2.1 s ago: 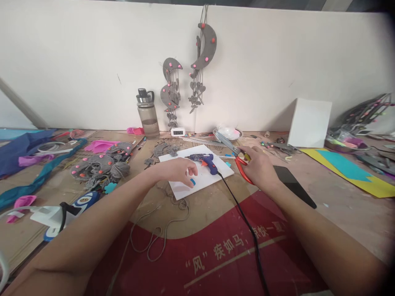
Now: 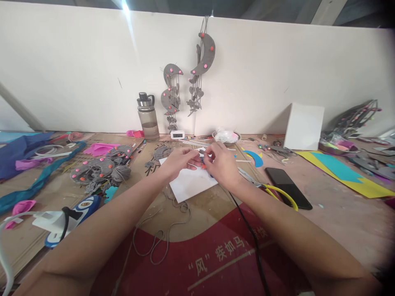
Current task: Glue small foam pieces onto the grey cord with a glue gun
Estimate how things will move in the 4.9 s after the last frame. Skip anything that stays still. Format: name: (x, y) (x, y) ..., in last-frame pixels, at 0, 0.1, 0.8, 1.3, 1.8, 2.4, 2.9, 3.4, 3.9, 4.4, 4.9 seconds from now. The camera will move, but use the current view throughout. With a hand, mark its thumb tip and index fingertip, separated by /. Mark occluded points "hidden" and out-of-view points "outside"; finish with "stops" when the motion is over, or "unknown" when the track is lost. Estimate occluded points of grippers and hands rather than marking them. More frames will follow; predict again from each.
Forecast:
blue hot glue gun: (202, 160) (202, 160) (202, 160) (202, 160) (202, 160) (202, 160) (202, 160) (202, 160) (205, 164) (213, 148) (203, 152)
small blue foam piece: (199, 153) (203, 153) (190, 148) (180, 138) (188, 153) (192, 154) (195, 161) (186, 157) (195, 164) (192, 160) (180, 155)
grey cord: (165, 229) (165, 229) (165, 229) (167, 227) (167, 227) (172, 222) (175, 223) (173, 224) stops
left hand: (202, 152)/(200, 157) (203, 151)/(202, 157) (194, 148)/(191, 150) (182, 139)/(179, 141) (191, 155)/(188, 155) (199, 157)/(196, 159) (198, 160)/(194, 161) (190, 159)/(187, 159) (197, 168)/(196, 167) (196, 163)/(193, 164) (184, 155)/(182, 157)
right hand: (207, 155)/(206, 156) (204, 157)/(203, 157) (203, 154)/(202, 154) (183, 169)/(179, 171) (191, 163)/(189, 161) (195, 156)/(195, 154) (214, 140)/(211, 142) unknown

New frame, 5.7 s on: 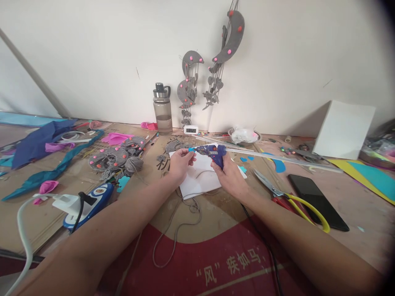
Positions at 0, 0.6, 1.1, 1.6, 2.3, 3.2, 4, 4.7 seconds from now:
small blue foam piece: (192, 150) (192, 151) (193, 151) (193, 151) (194, 151) (194, 150) (208, 156) (210, 158)
left hand: (195, 151)/(192, 152) (196, 152)/(193, 153) (197, 152)/(193, 153) (197, 152)/(193, 153) (197, 152)/(193, 153) (198, 152)/(194, 152) (212, 158)/(208, 158) (212, 159)/(211, 159)
right hand: (213, 162)/(215, 152) (214, 163)/(215, 153) (214, 162)/(216, 153) (215, 163)/(215, 155) (222, 158)/(226, 161) (207, 164)/(205, 165) (216, 154)/(214, 157) (216, 155)/(214, 158)

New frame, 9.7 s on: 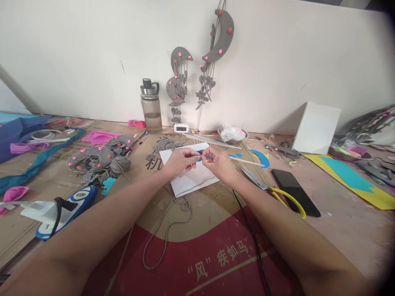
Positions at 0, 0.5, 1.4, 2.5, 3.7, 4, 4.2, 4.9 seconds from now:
blue hot glue gun: (203, 154) (203, 154) (203, 154) (203, 154) (210, 145) (206, 148) stops
small blue foam piece: (200, 155) (199, 158) (186, 149) (187, 150) (183, 145) stops
left hand: (201, 157)/(200, 159) (202, 161)/(201, 161) (187, 146)/(184, 148) (188, 148)/(187, 149) (182, 144)/(182, 145) (184, 144)/(182, 145) stops
right hand: (205, 158)/(204, 159) (203, 159)/(202, 160) (194, 165)/(193, 170) unknown

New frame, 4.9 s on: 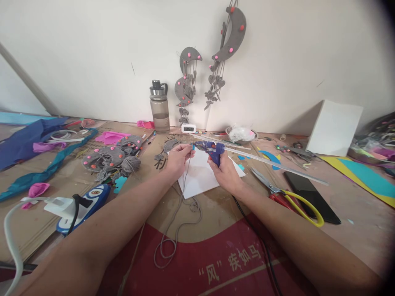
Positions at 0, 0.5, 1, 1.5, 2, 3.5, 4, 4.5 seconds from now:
blue hot glue gun: (214, 151) (214, 151) (215, 151) (215, 151) (215, 151) (222, 145) (215, 156) hidden
small blue foam piece: (193, 147) (192, 146) (192, 147) (193, 147) (193, 147) (191, 145) (198, 146) (201, 145)
left hand: (194, 146)/(191, 147) (193, 145)/(191, 146) (193, 145)/(191, 146) (193, 146)/(191, 146) (192, 145)/(191, 145) (193, 144)/(190, 146) (199, 146)/(200, 144) (200, 146)/(200, 145)
right hand: (211, 160)/(212, 153) (211, 159)/(212, 154) (211, 159)/(213, 154) (211, 160)/(212, 154) (211, 160)/(213, 154) (218, 154)/(219, 151) (216, 151)/(220, 154) (203, 145)/(205, 146)

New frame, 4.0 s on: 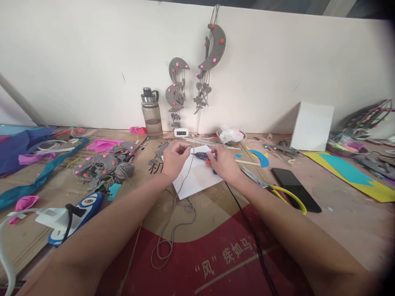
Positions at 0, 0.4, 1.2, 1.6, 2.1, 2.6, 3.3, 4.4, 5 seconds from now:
blue hot glue gun: (206, 157) hidden hidden hidden hidden hidden hidden (195, 154) (209, 157)
small blue foam piece: (189, 149) (192, 148) (195, 150) (196, 151) (196, 152) (198, 153) (195, 152) (178, 145) (183, 147)
grey cord: (176, 222) (177, 222) (177, 222) (178, 222) (177, 222) (177, 223) (177, 223) (190, 208) (187, 208)
left hand: (191, 149)/(192, 147) (192, 149)/(192, 148) (196, 148)/(194, 148) (196, 149)/(194, 149) (196, 150)/(195, 150) (199, 151)/(200, 150) (195, 148)/(193, 151) (176, 144)/(174, 145) (181, 145)/(179, 146)
right hand: (208, 153)/(212, 155) (194, 148)/(196, 148) (199, 148)/(199, 151) (199, 148)/(200, 153) (199, 148)/(200, 151) (202, 149)/(201, 152) (200, 149)/(199, 149) (194, 167)/(194, 177) (210, 163)/(214, 163)

